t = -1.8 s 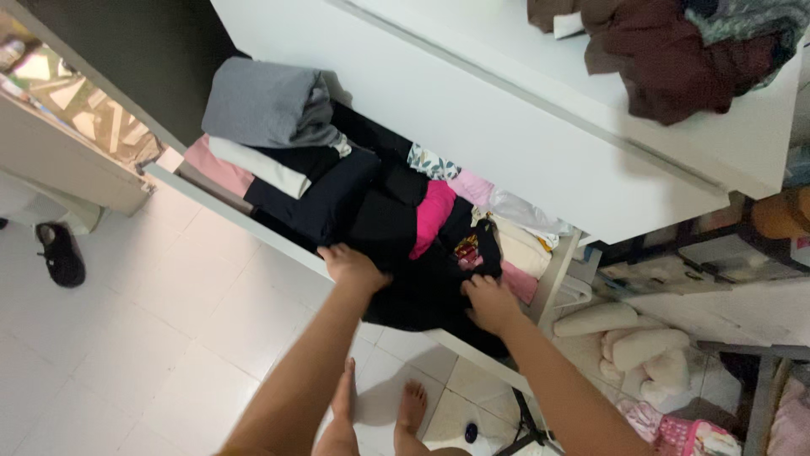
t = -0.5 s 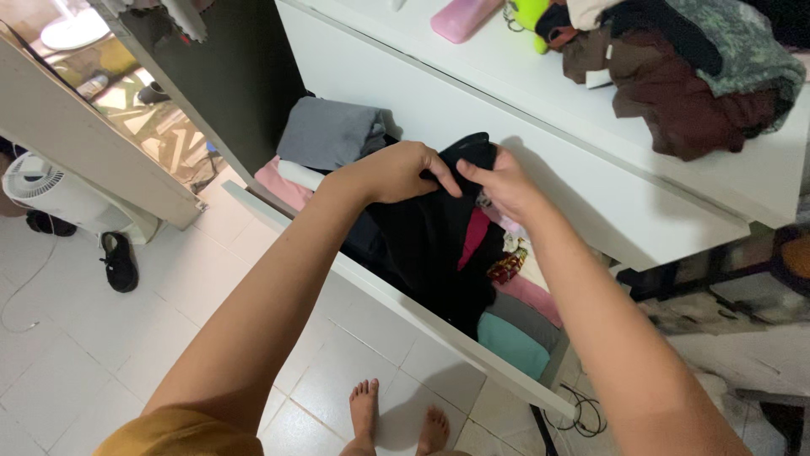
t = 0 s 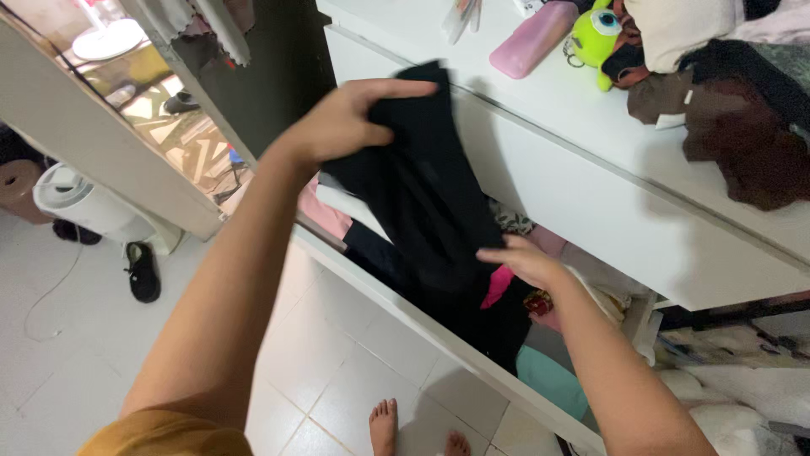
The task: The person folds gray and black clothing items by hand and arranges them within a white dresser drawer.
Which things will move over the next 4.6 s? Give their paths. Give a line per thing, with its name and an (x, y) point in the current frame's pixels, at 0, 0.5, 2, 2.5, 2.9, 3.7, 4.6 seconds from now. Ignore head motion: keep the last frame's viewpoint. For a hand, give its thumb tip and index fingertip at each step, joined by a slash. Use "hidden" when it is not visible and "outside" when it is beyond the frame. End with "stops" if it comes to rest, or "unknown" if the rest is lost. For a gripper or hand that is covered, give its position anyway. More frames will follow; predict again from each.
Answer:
black garment: (420, 190) (393, 193) (396, 201) (384, 186) (384, 187) (415, 147) (457, 263)
left hand: (380, 144)/(430, 91) (329, 197)/(333, 163) (349, 178)/(323, 167) (336, 149)/(320, 139) (343, 177)/(336, 178) (388, 73)/(411, 97) (376, 207)/(381, 212)
right hand: (479, 253)/(476, 241) (461, 221)/(466, 206) (441, 243)/(431, 237) (449, 220)/(440, 204) (388, 213)/(374, 181) (407, 186)/(407, 174) (573, 292)/(560, 254)

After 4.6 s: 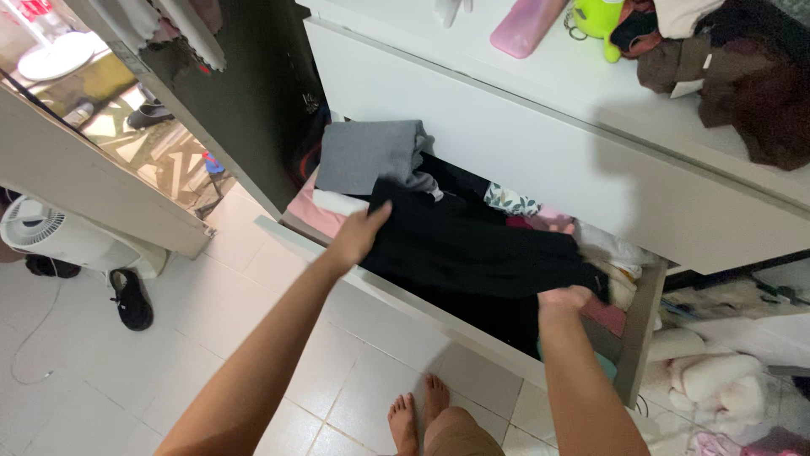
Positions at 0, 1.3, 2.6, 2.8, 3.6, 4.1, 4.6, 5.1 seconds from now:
black garment: (475, 251) (439, 257) (469, 238) (450, 239) (432, 241) (435, 274) (471, 288) (472, 286)
left hand: (390, 204)/(392, 208) (358, 219)/(380, 221) (465, 186)/(456, 176) (409, 180)/(395, 176) (366, 207)/(352, 217) (383, 250)/(366, 249) (427, 280)/(416, 280) (443, 294)/(430, 289)
right hand: (590, 266)/(572, 229) (378, 268)/(368, 238) (499, 251)/(476, 243) (517, 239)/(494, 230) (490, 205)/(494, 203) (491, 258)/(496, 260) (496, 271)/(503, 271) (499, 267)/(505, 266)

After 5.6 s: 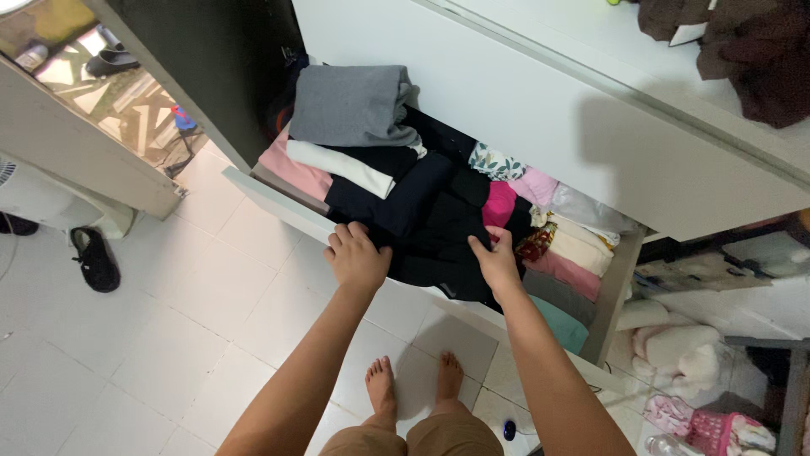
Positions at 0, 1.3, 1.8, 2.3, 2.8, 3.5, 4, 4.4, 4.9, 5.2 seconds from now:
black garment: (439, 253) (475, 228) (465, 218) (475, 210) (473, 226) (466, 250) (475, 240) (510, 217) (518, 217) (511, 220)
left hand: (386, 249)/(362, 235) (436, 209)/(443, 208) (439, 226)/(450, 224) (480, 208)/(458, 188) (453, 207)/(470, 218) (473, 227)/(474, 238) (476, 212)/(452, 219) (507, 205)/(493, 199) (520, 242)/(530, 220) (509, 247)/(526, 224)
right hand: (470, 239)/(487, 229) (499, 219)/(512, 212) (475, 225)/(485, 228) (481, 216)/(478, 206) (484, 220)/(500, 195) (463, 259)/(472, 238) (493, 258)/(484, 252) (517, 263)/(519, 244) (533, 246)/(523, 238) (531, 251)/(523, 238)

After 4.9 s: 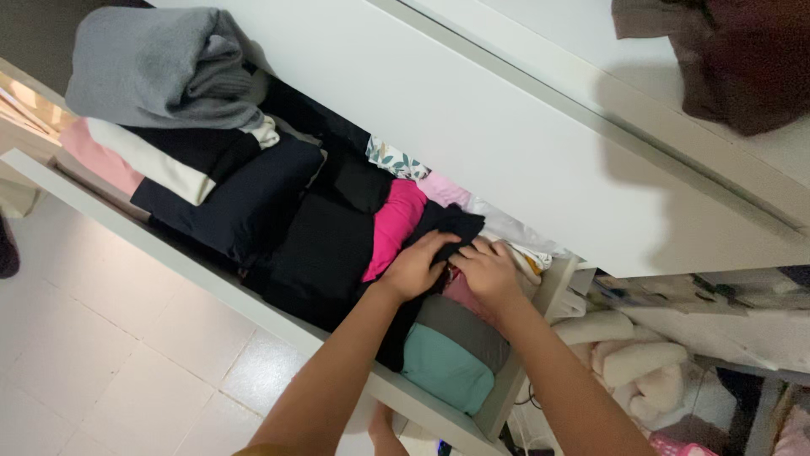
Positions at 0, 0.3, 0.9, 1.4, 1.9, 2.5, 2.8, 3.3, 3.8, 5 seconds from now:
black garment: (443, 231) (439, 232) (430, 229) (434, 247) (416, 206) (443, 220) (446, 223) (450, 218) (452, 217) (435, 226)
left hand: (443, 263)/(455, 236) (435, 266)/(455, 239) (447, 270)/(455, 242) (436, 259)/(436, 249) (411, 183)/(421, 172) (446, 240)/(449, 224) (457, 244)/(456, 239) (454, 246)/(457, 233) (456, 248)/(458, 246) (388, 219)/(399, 206)
right hand: (460, 268)/(450, 257) (458, 274)/(448, 257) (474, 262)/(449, 234) (453, 247)/(459, 236) (464, 215)/(462, 206) (468, 275)/(459, 261) (469, 274)/(471, 269) (468, 268)/(461, 261) (471, 260)/(463, 258) (417, 254)/(421, 252)

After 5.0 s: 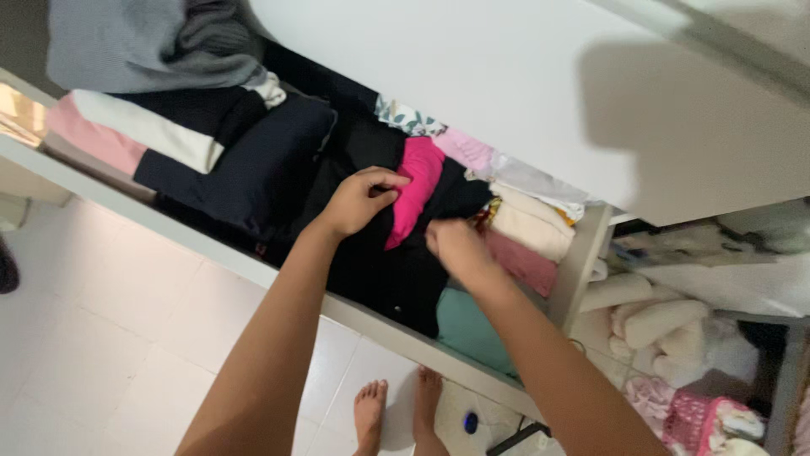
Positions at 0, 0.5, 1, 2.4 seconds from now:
left hand: (396, 197)/(406, 183) (394, 209)/(402, 201) (400, 313)/(415, 303) (442, 308)/(438, 304)
right hand: (427, 233)/(430, 231) (428, 228)/(427, 226) (410, 250)/(417, 249) (486, 240)/(457, 227)

